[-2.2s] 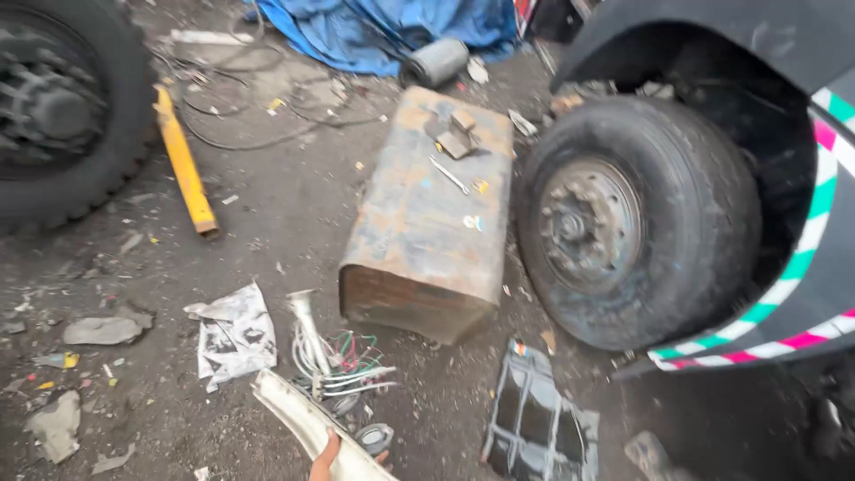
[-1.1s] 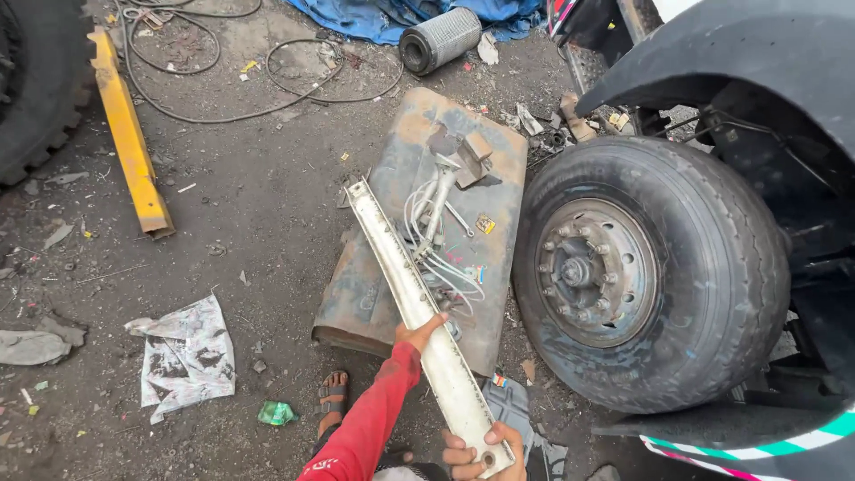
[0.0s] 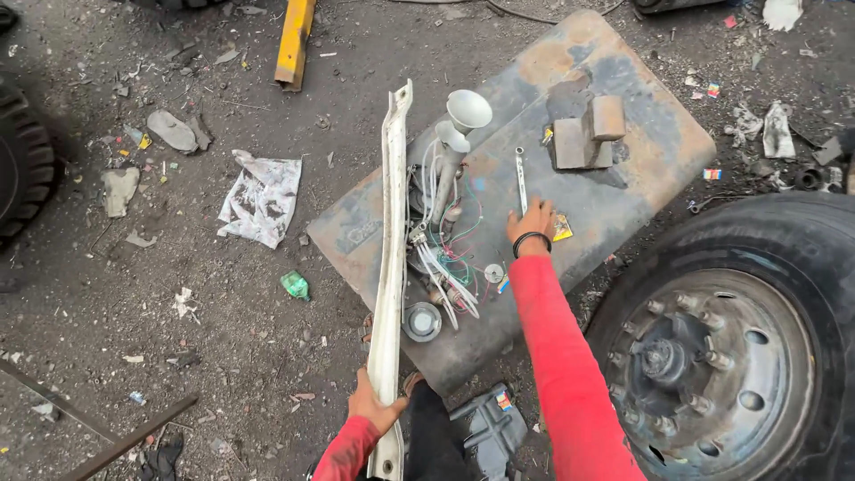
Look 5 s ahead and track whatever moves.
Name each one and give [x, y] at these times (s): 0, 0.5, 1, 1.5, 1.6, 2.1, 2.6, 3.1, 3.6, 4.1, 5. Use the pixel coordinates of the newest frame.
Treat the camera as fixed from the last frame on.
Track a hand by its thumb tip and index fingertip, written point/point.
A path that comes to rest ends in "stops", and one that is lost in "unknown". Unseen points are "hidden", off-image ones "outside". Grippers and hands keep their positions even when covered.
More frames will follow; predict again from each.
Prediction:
white metal bracket with air horns and wires: [390, 274] [379, 298] [398, 278] [395, 286] [395, 281] [390, 291] [391, 297] [388, 298] [385, 290] stops
silver socket wrench: [521, 180] [531, 205] [436, 376] [421, 377] [417, 380] [405, 434] outside outside [398, 391] [370, 314] [332, 369]
left hand: [406, 399]/[369, 375] [386, 414]/[359, 377] [409, 386]/[394, 360] [411, 392]/[402, 366] [411, 392]/[400, 367] [412, 390]/[400, 369] [410, 400]/[398, 374] [406, 399]/[393, 373] [402, 397]/[390, 372] [401, 399]/[383, 372] [393, 404]/[379, 376]
right hand: [512, 217]/[532, 204] [531, 230]/[532, 231] [459, 377]/[459, 382] [446, 348]/[443, 338] [444, 350]/[437, 341] [443, 366]/[432, 355] [443, 401]/[436, 365] [435, 377]/[438, 364] [440, 296]/[429, 303] [413, 256]/[406, 271] [400, 299]/[401, 300]

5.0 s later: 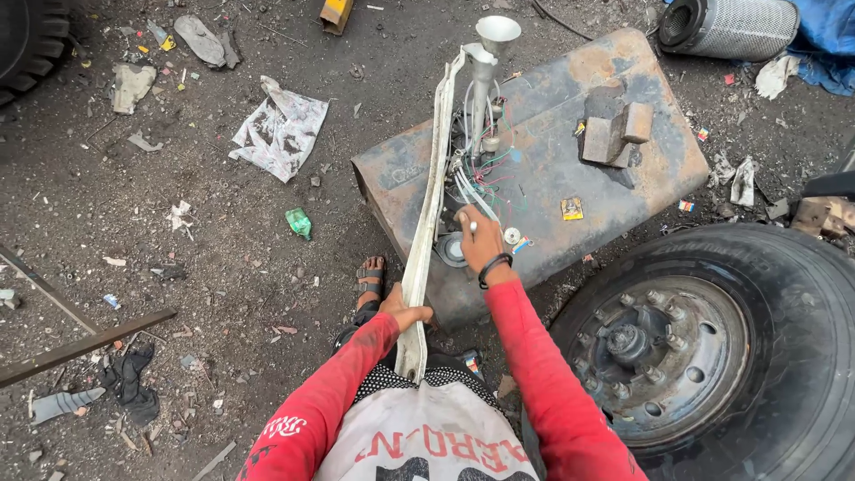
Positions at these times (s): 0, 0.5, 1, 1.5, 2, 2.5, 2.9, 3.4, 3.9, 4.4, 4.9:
white metal bracket with air horns and wires: [430, 216] [429, 213] [430, 214] [430, 217] [432, 218] [428, 214] [427, 218] [434, 212] [495, 219] [501, 228] [487, 227]
silver socket wrench: [465, 219] [447, 216] [446, 220] [446, 220] [446, 219] [446, 219] [443, 216] [439, 219] [493, 238] stops
left hand: [427, 317]/[411, 296] [428, 314]/[413, 293] [427, 315]/[411, 295] [427, 316]/[409, 292] [430, 314]/[409, 289] [427, 312]/[411, 290] [429, 314]/[411, 290] [434, 311]/[419, 293] [456, 328]/[445, 297] [448, 357]/[420, 321] [429, 352]/[407, 307]
right hand: [462, 220]/[459, 223] [443, 225]/[447, 219] [444, 226]/[446, 220] [445, 228]/[447, 221] [444, 225]/[448, 220] [443, 223]/[445, 218] [440, 223]/[445, 218] [426, 225]/[447, 226] [477, 241]/[496, 250] [478, 249]/[495, 259] [492, 249]/[495, 246]

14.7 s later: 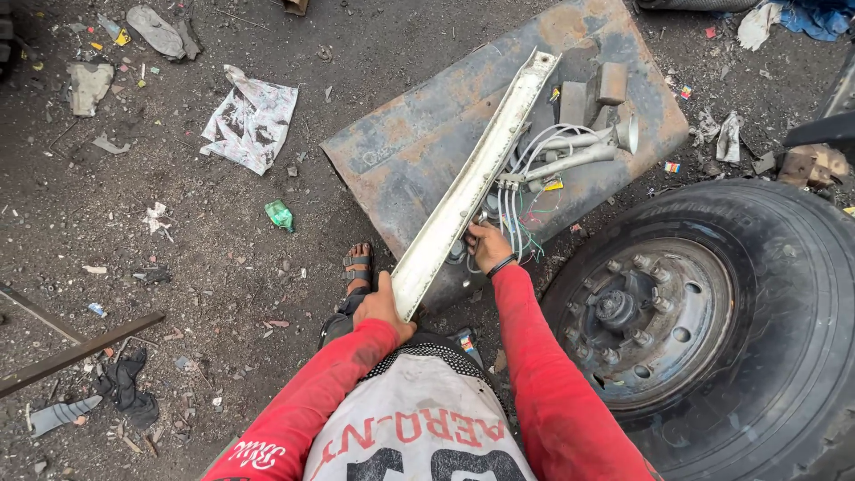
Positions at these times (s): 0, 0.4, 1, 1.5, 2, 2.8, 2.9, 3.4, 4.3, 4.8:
white metal bracket with air horns and wires: [472, 183] [478, 183] [482, 184] [481, 182] [471, 180] [458, 181] [456, 179] [458, 175] [439, 186] [449, 184]
silver socket wrench: [480, 222] [479, 227] [483, 230] [482, 230] [479, 229] [479, 242] [490, 237] [576, 198] [525, 189] [497, 214]
left hand: [413, 327]/[387, 287] [411, 330]/[389, 288] [412, 328]/[388, 287] [411, 326]/[386, 288] [402, 324]/[375, 278] [393, 324]/[361, 274] [391, 323]/[359, 274] [372, 309]/[348, 257] [359, 315]/[334, 266] [374, 313]/[346, 262]
right hand: [471, 226]/[471, 221] [468, 232]/[466, 225] [467, 232]/[466, 229] [466, 231]/[461, 226] [468, 232]/[460, 226] [469, 228]/[470, 232] [481, 224]/[481, 228] [577, 171]/[552, 181] [533, 190]/[520, 182] [493, 210]/[495, 198]

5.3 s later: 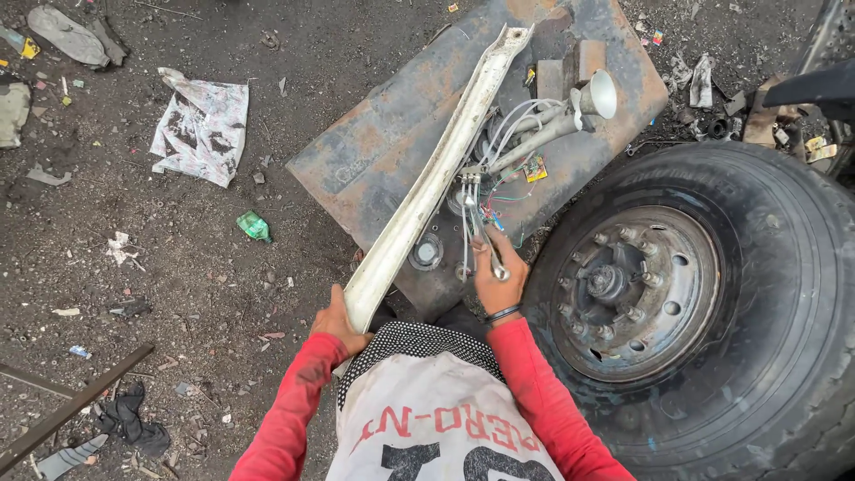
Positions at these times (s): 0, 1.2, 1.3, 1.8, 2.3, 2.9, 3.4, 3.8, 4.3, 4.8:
silver socket wrench: [486, 243] [470, 213] [466, 213] [481, 197] [470, 205] [444, 210] [462, 222] [471, 212] [472, 225] [479, 204]
right hand: [485, 246]/[483, 229] [465, 207]/[464, 199] [463, 208]/[462, 200] [479, 196]/[470, 188] [464, 210]/[457, 209] [428, 260]/[432, 241] [455, 220]/[451, 222] [464, 213]/[455, 209] [467, 220]/[455, 214] [476, 209]/[463, 203]

